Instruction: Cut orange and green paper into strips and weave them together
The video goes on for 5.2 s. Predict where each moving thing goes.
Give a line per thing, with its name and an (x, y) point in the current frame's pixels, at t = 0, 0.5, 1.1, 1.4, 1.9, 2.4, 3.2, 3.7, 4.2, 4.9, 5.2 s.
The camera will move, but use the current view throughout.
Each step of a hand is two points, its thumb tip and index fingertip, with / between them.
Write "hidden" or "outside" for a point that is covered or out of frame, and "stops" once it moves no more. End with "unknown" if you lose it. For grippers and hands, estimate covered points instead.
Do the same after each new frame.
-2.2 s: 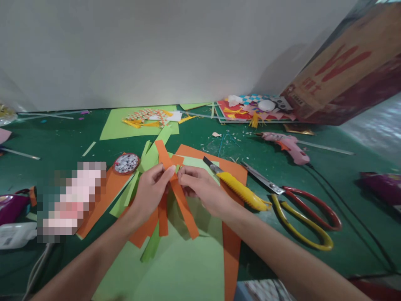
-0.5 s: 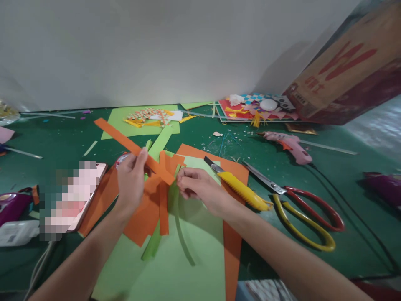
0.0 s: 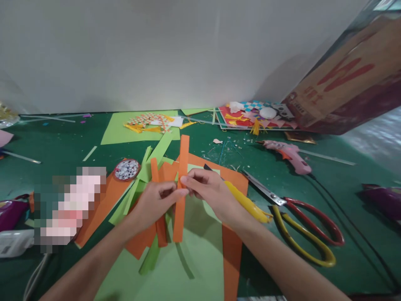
orange paper strip: (182, 187) (193, 199) (194, 201) (194, 200) (193, 196) (193, 191) (196, 195) stops
green paper strip: (173, 227) (173, 222) (176, 225) (179, 230) (169, 251) stops
yellow utility knife: (242, 198) (242, 198) (242, 198) (242, 198) (242, 198) (245, 195) (229, 190) (238, 201) (256, 260) stops
left hand: (184, 188)/(170, 203) (160, 171)/(160, 168) (180, 192)/(182, 192) (190, 207)/(187, 208) (196, 213)/(195, 205) (195, 208)/(195, 198) (205, 223)/(196, 213) (202, 220)/(198, 211) (205, 225)/(200, 225) stops
right hand: (181, 176)/(190, 188) (190, 182)/(200, 197) (192, 185)/(198, 197) (194, 182)/(198, 194) (200, 169)/(201, 176) (198, 166)/(198, 174) (224, 192)/(224, 187) (243, 207)/(228, 191) (267, 269)/(238, 254) (265, 271)/(235, 254) (261, 269)/(234, 248)

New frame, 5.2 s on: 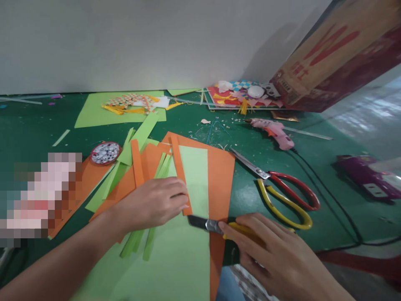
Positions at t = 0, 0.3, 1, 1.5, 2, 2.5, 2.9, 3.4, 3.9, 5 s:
orange paper strip: (180, 173) (180, 174) (181, 174) (181, 173) (181, 174) (182, 179) (183, 184) (183, 184) (183, 184) (185, 199)
yellow utility knife: (237, 230) (234, 240) (230, 246) (229, 236) (224, 225) (228, 231) (229, 240) (229, 235) (226, 224) (226, 231)
left hand: (188, 204)/(185, 204) (186, 203)/(185, 205) (186, 204)/(185, 206) (186, 203)/(183, 207) (186, 203)/(184, 206) (189, 212)/(181, 217) (196, 220)/(187, 199) (196, 223)/(184, 192) (196, 224)/(184, 191) (198, 217)/(186, 187)
right hand: (242, 239)/(218, 223) (241, 256)/(216, 234) (237, 259)/(214, 234) (235, 246)/(212, 225) (230, 231)/(208, 213) (232, 240)/(209, 218) (230, 249)/(210, 228) (230, 242)/(210, 224) (226, 228)/(207, 211) (227, 236)/(207, 215)

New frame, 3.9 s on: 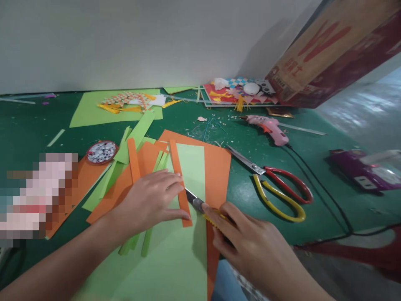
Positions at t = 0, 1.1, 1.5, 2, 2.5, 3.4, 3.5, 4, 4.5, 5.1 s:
orange paper strip: (179, 181) (182, 196) (182, 196) (181, 197) (183, 199) (184, 212) stops
yellow utility knife: (221, 219) (222, 226) (222, 223) (216, 208) (214, 201) (216, 206) (215, 204) (209, 192) (207, 185) (208, 173)
left hand: (192, 220)/(181, 188) (194, 213)/(182, 185) (192, 215)/(181, 177) (192, 215)/(181, 178) (194, 219)/(182, 180) (190, 205)/(179, 171) stops
right hand: (222, 223)/(204, 207) (223, 230)/(203, 212) (224, 226)/(203, 209) (216, 210)/(200, 196) (213, 203)/(199, 190) (216, 208)/(199, 194) (215, 205)/(199, 192) (208, 192)/(195, 179) (204, 184)/(192, 172) (205, 173)/(196, 161)

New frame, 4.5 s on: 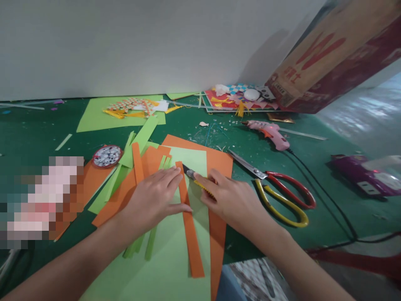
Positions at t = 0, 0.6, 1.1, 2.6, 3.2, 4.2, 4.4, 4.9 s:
yellow utility knife: (210, 189) (211, 177) (218, 177) stops
left hand: (192, 210)/(182, 175) (193, 209)/(180, 175) (191, 201)/(181, 175) (188, 196)/(181, 176) stops
right hand: (207, 188)/(195, 176) (208, 177)/(199, 165) (193, 254)/(187, 220) (193, 287)/(188, 232) (195, 285)/(184, 228) (196, 297)/(181, 238) (190, 287)/(183, 235) (195, 273)/(181, 242)

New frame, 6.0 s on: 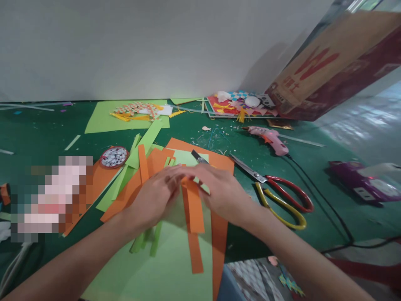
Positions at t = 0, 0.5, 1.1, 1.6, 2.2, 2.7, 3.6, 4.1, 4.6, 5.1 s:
orange paper strip: (193, 197) (183, 158) (177, 170) (178, 173) (175, 172) (183, 169) (173, 181) (168, 190) (170, 195) (150, 209)
orange paper strip: (194, 240) (197, 221) stops
left hand: (178, 181)/(187, 175) (180, 167)/(181, 184) (180, 167)/(181, 182) (181, 168)/(182, 184) (188, 175)/(182, 193) (189, 177)/(183, 200) (182, 174)/(180, 197) (181, 172)/(179, 195) (181, 172)/(182, 191) (181, 173)/(180, 190)
right hand: (199, 177)/(179, 172) (182, 144)/(181, 152) (181, 161)/(185, 171) (182, 158)/(183, 164) (177, 155)/(182, 164) (192, 140)/(187, 145) (179, 160)/(176, 166) (182, 154)/(181, 162) (182, 152)/(180, 162) (182, 160)/(195, 168)

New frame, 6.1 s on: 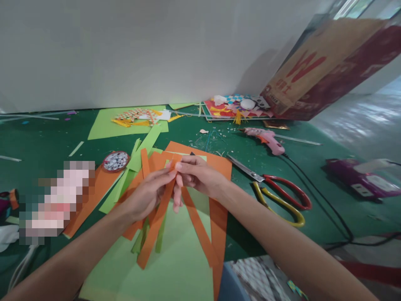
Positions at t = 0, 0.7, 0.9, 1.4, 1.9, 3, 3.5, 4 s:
orange paper strip: (160, 213) (158, 213) (157, 212) (159, 217) (160, 219) (157, 221) stops
left hand: (176, 171)/(180, 188) (176, 170)/(176, 190) (177, 169)/(178, 186) (184, 179)/(181, 188) (179, 174)/(180, 191) (178, 175)/(178, 193) (177, 178)/(177, 193) (174, 175)/(174, 192)
right hand: (174, 165)/(182, 175) (175, 162)/(183, 172) (173, 164)/(181, 174) (169, 165)/(180, 173) (170, 166)/(172, 170) (170, 165)/(171, 171) (170, 161)/(178, 171) (168, 167)/(175, 173)

